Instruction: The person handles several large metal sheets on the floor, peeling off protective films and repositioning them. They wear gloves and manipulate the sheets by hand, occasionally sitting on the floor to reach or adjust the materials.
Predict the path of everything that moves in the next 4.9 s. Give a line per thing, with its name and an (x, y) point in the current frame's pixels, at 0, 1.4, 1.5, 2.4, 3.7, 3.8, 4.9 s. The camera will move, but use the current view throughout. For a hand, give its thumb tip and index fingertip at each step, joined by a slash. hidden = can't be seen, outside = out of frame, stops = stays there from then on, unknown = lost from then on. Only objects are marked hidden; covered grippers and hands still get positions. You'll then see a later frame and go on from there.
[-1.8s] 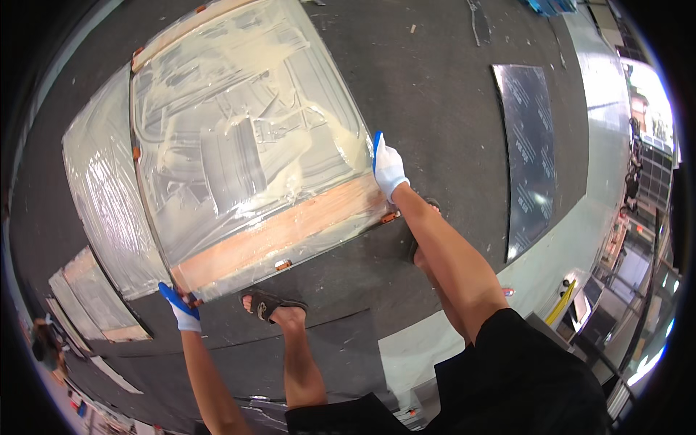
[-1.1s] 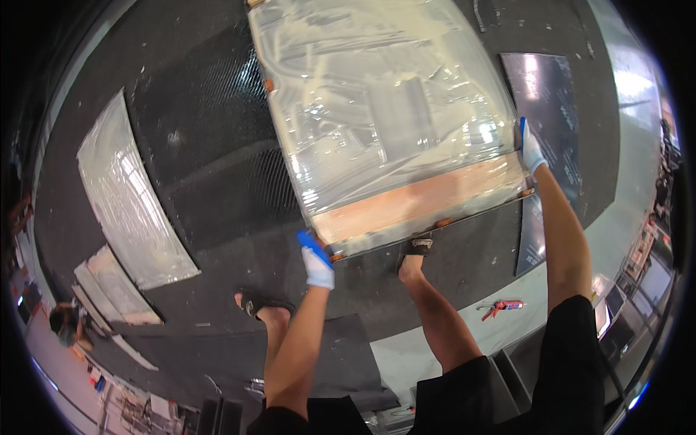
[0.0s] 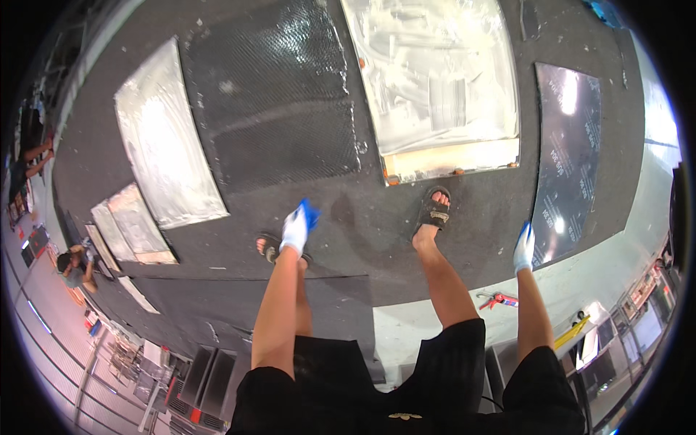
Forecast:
left hand: (303, 200)/(313, 209) (219, 395)/(222, 389) (215, 394)/(218, 387) (243, 391)/(247, 383) (237, 383)/(242, 380) (236, 379)/(240, 375) (287, 366)/(293, 346)
right hand: (527, 226)/(528, 223) outside/(500, 428) outside outside unknown

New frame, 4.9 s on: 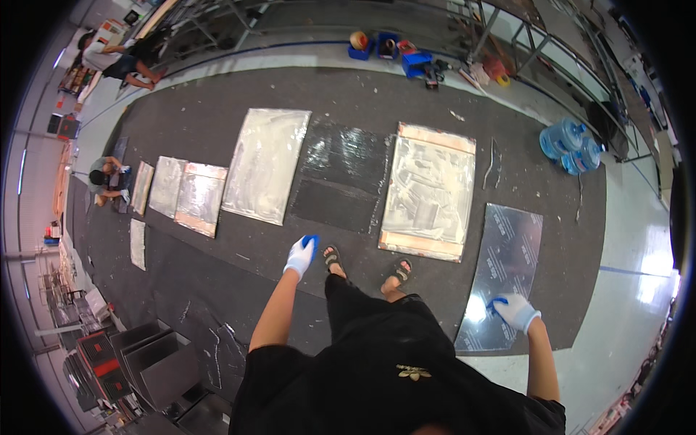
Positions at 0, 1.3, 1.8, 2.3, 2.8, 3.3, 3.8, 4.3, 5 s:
large honeycomb mesh sheet: (346, 156) (349, 158) (330, 139) (414, 107) (430, 142) (438, 171) (436, 174) (432, 176) (430, 177)
left hand: (314, 240)/(315, 242) (314, 169)/(295, 168) (291, 135)/(286, 129) (362, 124)/(358, 113) (375, 137)/(376, 128) (387, 168)/(387, 164) (392, 175)/(390, 172) (391, 180)/(388, 176) (396, 186)/(391, 175)
right hand: (493, 305)/(489, 309) (369, 177)/(384, 170) (370, 161)/(375, 160) (418, 136)/(406, 141) (490, 168)/(487, 163) (483, 191)/(482, 189) (473, 202)/(473, 204) (471, 200)/(474, 202) (473, 204)/(478, 207)

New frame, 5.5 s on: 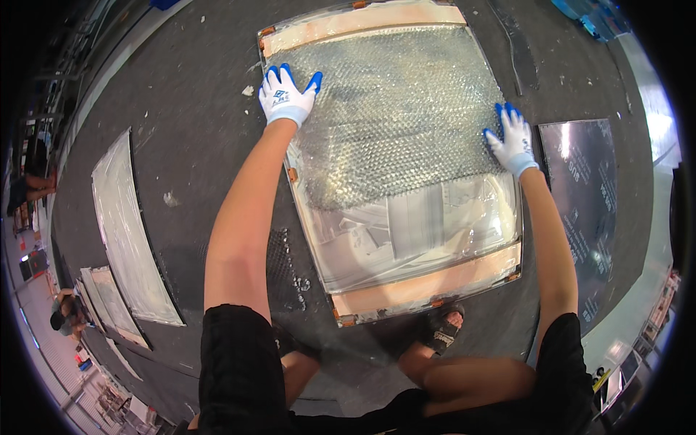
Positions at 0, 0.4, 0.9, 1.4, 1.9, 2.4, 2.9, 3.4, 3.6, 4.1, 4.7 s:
narrow honeycomb mesh sheet: (272, 272) (272, 272) (272, 272) (272, 272) (272, 272) (272, 272) (272, 272) (214, 289) (169, 257) (383, 230) (433, 237)
left hand: (319, 79)/(281, 65) (330, 80)/(289, 61) (322, 73)/(279, 60) (347, 157)/(313, 127) (328, 75)/(290, 54) (262, 79)/(255, 67) (221, 304)/(227, 312) (178, 284)/(186, 274) (125, 274)/(124, 246) (325, 148)/(332, 121) (430, 192)/(421, 168)
right hand: (486, 131)/(501, 104) (469, 139)/(485, 106) (466, 133)/(484, 101) (464, 119)/(479, 88) (417, 127)/(424, 90) (427, 116)/(431, 84) (269, 229)/(258, 203) (221, 253)/(228, 239) (234, 220)/(233, 184) (509, 194)/(489, 180) (485, 251)/(480, 277)

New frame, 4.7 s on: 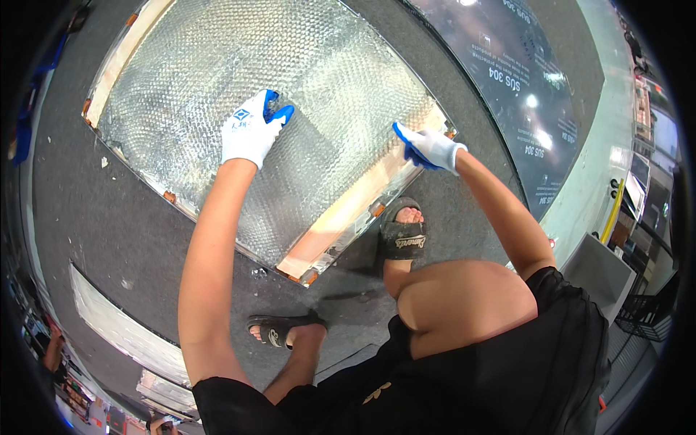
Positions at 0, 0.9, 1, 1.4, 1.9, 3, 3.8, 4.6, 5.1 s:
narrow honeycomb mesh sheet: (326, 152) (321, 151) (320, 147) (316, 145) (311, 153) (318, 163) (320, 154) (323, 158) (314, 155)
left hand: (290, 114)/(270, 98) (330, 155)/(295, 118) (332, 158)/(296, 120) (320, 174)/(287, 141) (301, 215)/(260, 184) (292, 209)/(256, 184) (286, 196)/(254, 172) (283, 198)/(252, 174) (264, 179)/(225, 160)
right hand: (394, 129)/(411, 158) (351, 92)/(354, 50) (355, 93)/(359, 53) (351, 82)/(354, 42) (393, 122)/(393, 79) (398, 113)/(374, 85) (409, 119)/(383, 75) (398, 104)/(386, 65) (339, 68)/(330, 24)

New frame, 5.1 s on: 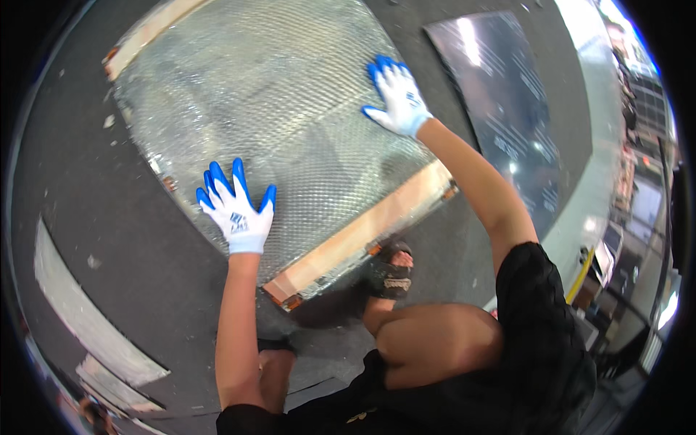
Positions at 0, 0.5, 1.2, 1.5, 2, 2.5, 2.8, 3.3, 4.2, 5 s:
left hand: (271, 194)/(239, 164) (261, 181)/(223, 158) (184, 115)/(152, 103) (253, 148)/(227, 112) (271, 157)/(247, 121) (256, 123)/(226, 87) (255, 119)/(227, 90) (266, 123)/(234, 97) (258, 111)/(229, 86) (192, 374)/(200, 374)
right hand: (369, 106)/(375, 63) (370, 107)/(369, 64) (313, 104)/(303, 62) (311, 94)/(304, 58) (354, 91)/(346, 59) (374, 100)/(375, 61) (323, 19)/outside (369, 5)/outside (411, 94)/(421, 77) (182, 311)/(187, 298)

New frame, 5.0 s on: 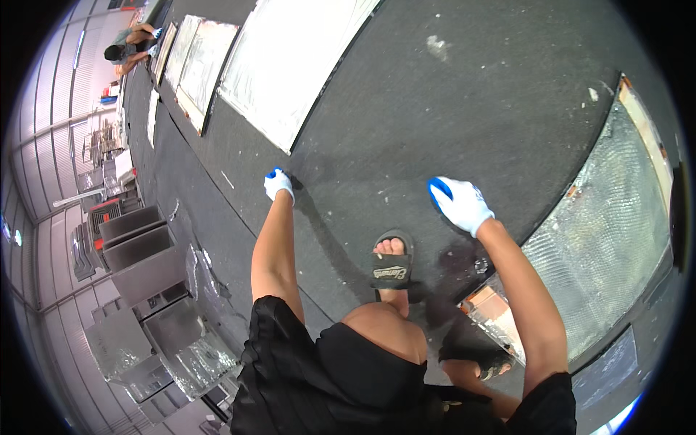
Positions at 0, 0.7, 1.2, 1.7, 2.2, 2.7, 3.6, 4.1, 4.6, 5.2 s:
plain glue-coated steel sheet: (299, 49) (299, 49) (299, 49) (299, 49) (299, 49) (299, 49) (319, 38) (315, 31) (329, 23) (180, 60)
left hand: (276, 167)/(277, 175) (270, 140)/(273, 144) (293, 141)/(296, 147) (311, 149)/(322, 160) (288, 148)/(299, 152) (280, 141)/(292, 143) (296, 128)/(301, 135) (280, 119)/(282, 131) (398, 75)/(380, 58) (143, 61)/(128, 60)
right hand: (436, 193)/(440, 189) (419, 168)/(420, 179) (495, 157)/(510, 139) (618, 191)/(625, 180) (563, 189)/(588, 180) (552, 152)/(570, 139) (382, 106)/(392, 113) (369, 96)/(375, 104) (349, 139)/(360, 145) (256, 188)/(278, 190)

